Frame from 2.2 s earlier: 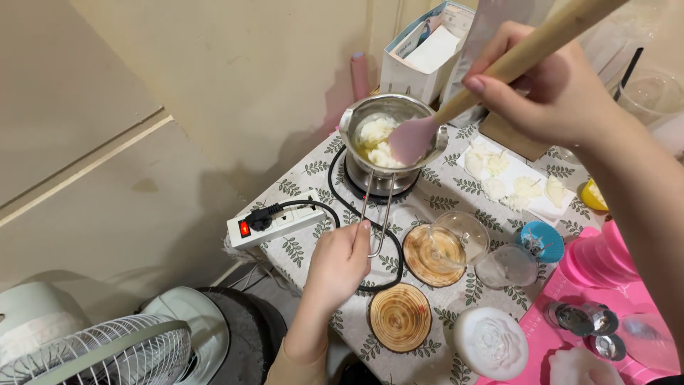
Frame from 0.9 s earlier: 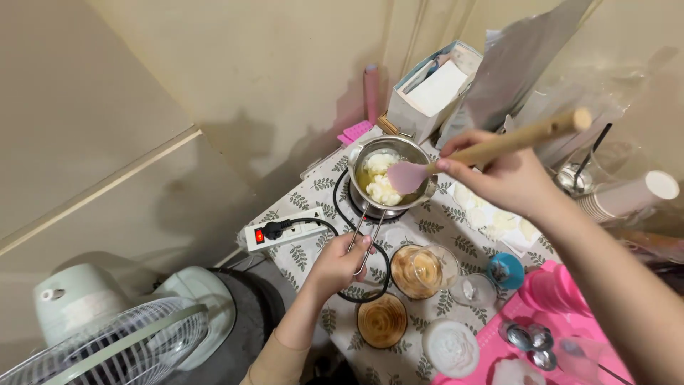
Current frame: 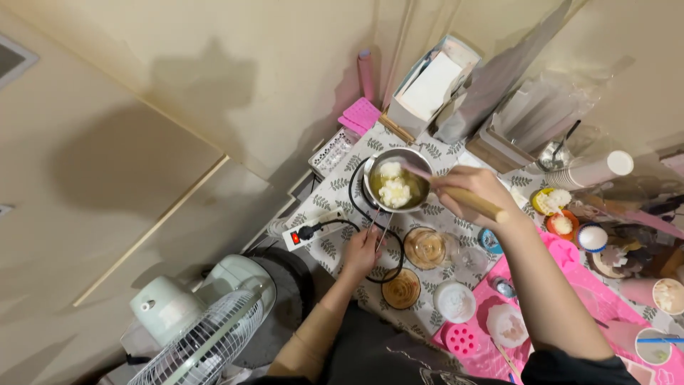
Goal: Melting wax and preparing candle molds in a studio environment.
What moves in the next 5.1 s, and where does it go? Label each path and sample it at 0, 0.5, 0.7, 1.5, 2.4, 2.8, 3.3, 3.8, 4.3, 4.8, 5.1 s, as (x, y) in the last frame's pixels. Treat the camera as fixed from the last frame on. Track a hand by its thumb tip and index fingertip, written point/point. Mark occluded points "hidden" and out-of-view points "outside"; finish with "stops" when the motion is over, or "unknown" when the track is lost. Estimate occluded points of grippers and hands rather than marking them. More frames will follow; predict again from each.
pink silicone spatula with wooden handle: (444, 188) (435, 194) (436, 196) (434, 200) (429, 188) (434, 188) (441, 205) (439, 198) (441, 201) (433, 194) (433, 205)
left hand: (375, 224)/(382, 241) (371, 231)/(377, 248) (369, 232)/(376, 249) (368, 231)/(376, 245) (366, 229)/(374, 244) (365, 229)/(374, 243) (365, 229)/(374, 243) (366, 228)/(374, 242) (367, 228)/(375, 242) (367, 226)/(377, 244) (360, 224)/(376, 243)
right hand: (442, 194)/(434, 182) (430, 204)/(422, 192) (431, 203)/(425, 195) (428, 205)/(420, 196) (426, 199)/(417, 188) (433, 201)/(422, 190) (436, 213)/(429, 204) (435, 208)/(426, 198) (434, 207)/(428, 196) (429, 205)/(421, 194) (429, 212)/(421, 201)

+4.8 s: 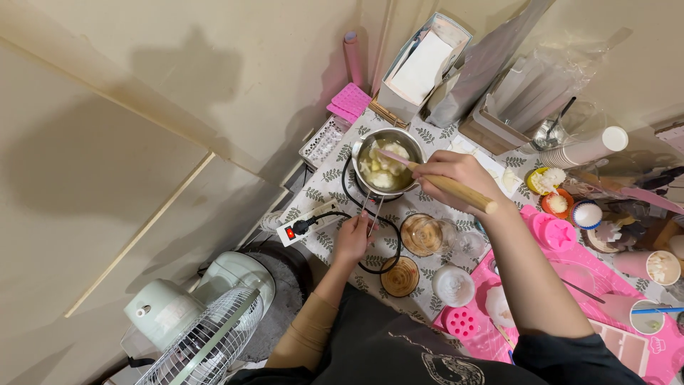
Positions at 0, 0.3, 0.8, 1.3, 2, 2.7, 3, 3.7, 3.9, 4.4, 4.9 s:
pink silicone spatula with wooden handle: (430, 175) (429, 187) (439, 181) (437, 172) (432, 185) (417, 157) (417, 153) (433, 155) (435, 164) (424, 157) (417, 158)
right hand: (425, 187)/(417, 176) (425, 195)/(417, 184) (433, 189)/(424, 177) (430, 183)/(422, 171) (426, 192)/(417, 180) (407, 161)/(403, 158) (406, 153)/(400, 153) (423, 151)/(415, 153) (425, 161)/(419, 160) (414, 158)/(410, 156) (405, 160)/(401, 159)

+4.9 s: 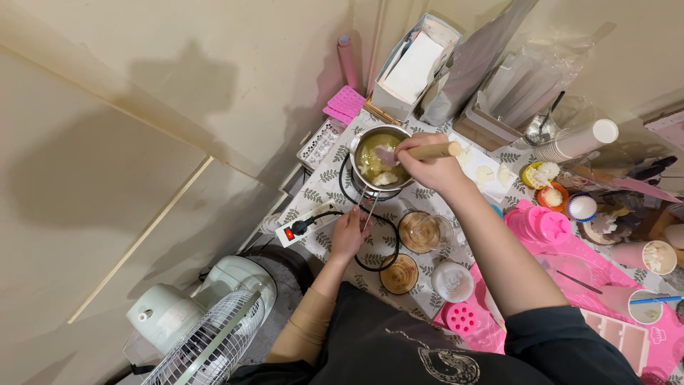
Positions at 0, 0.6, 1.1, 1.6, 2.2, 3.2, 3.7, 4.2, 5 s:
pink silicone spatula with wooden handle: (413, 154) (439, 146) (423, 150) (418, 152) (426, 164) (428, 164) (422, 164) (421, 167) (430, 169)
right hand: (401, 156)/(397, 156) (427, 141)/(417, 145) (409, 150)/(408, 150) (407, 151)/(404, 151) (415, 163)/(409, 164) (417, 161)/(412, 162) (413, 162)/(409, 162) (412, 166)/(408, 165) (418, 167)/(414, 166)

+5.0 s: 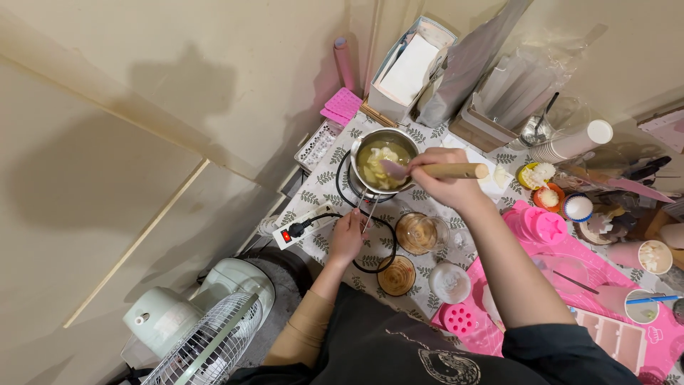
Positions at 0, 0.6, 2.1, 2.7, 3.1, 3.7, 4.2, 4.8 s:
pink silicone spatula with wooden handle: (427, 170) (423, 169) (432, 165) (420, 160) (431, 178) (438, 176) (428, 193) (430, 183)
right hand: (415, 168)/(411, 167) (414, 168)/(410, 166) (420, 163)/(417, 161) (412, 164)/(410, 159) (420, 179)/(417, 178) (429, 179)/(434, 171) (421, 199)/(423, 191) (423, 191)/(422, 181)

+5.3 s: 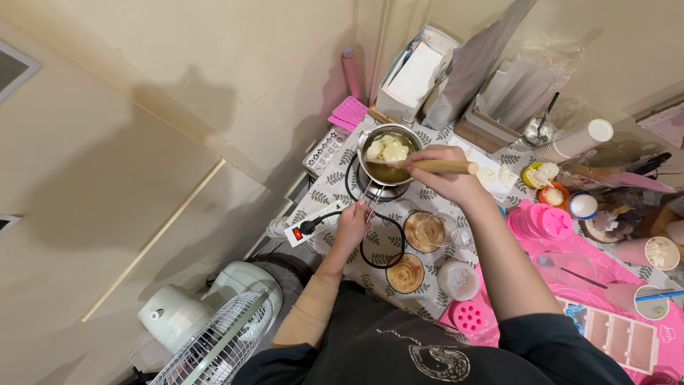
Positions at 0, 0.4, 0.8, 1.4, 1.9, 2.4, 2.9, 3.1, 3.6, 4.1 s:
pink silicone spatula with wooden handle: (415, 165) (436, 145) (429, 168) (422, 150) (422, 169) (414, 139) (433, 166) (424, 179) (415, 155) (437, 166)
right hand: (413, 173)/(409, 164) (426, 148)/(424, 142) (421, 170)/(419, 166) (414, 153)/(413, 149) (415, 172)/(413, 167) (406, 149)/(402, 143) (431, 172)/(427, 166) (416, 187)/(413, 180) (413, 162)/(408, 154) (435, 177)/(432, 165)

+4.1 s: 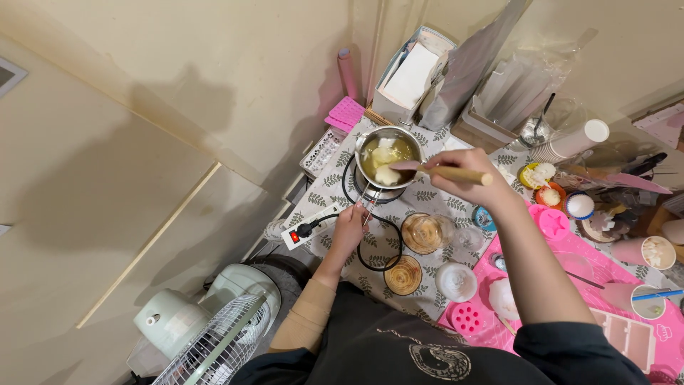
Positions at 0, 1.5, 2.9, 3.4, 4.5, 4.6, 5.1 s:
pink silicone spatula with wooden handle: (434, 170) (411, 169) (413, 149) (435, 146) (426, 159) (431, 159) (422, 168)
right hand: (432, 181)/(429, 169) (411, 174)/(407, 166) (408, 160)/(408, 147) (425, 150)/(442, 146) (414, 163)/(421, 159) (419, 161)/(428, 158) (409, 166)/(419, 171)

